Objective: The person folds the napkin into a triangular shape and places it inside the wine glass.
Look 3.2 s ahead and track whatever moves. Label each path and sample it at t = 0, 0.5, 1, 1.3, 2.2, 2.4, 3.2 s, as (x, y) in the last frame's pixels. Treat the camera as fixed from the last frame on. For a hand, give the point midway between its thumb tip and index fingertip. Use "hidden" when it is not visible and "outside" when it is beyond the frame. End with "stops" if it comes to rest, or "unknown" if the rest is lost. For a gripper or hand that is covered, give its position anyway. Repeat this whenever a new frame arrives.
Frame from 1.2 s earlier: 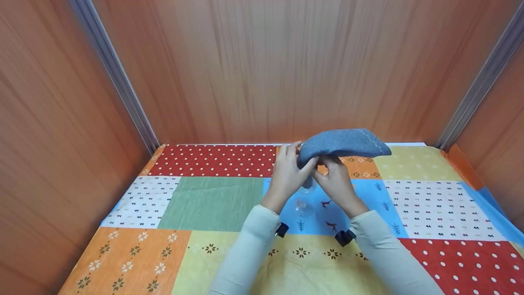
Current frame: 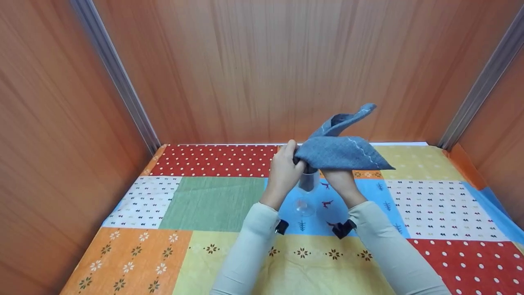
blue-gray cloth napkin: (336, 152) (335, 156) (330, 149) (321, 137) (304, 167) stops
left hand: (298, 156) (301, 159) (298, 154) (291, 152) (284, 165) (283, 167) unknown

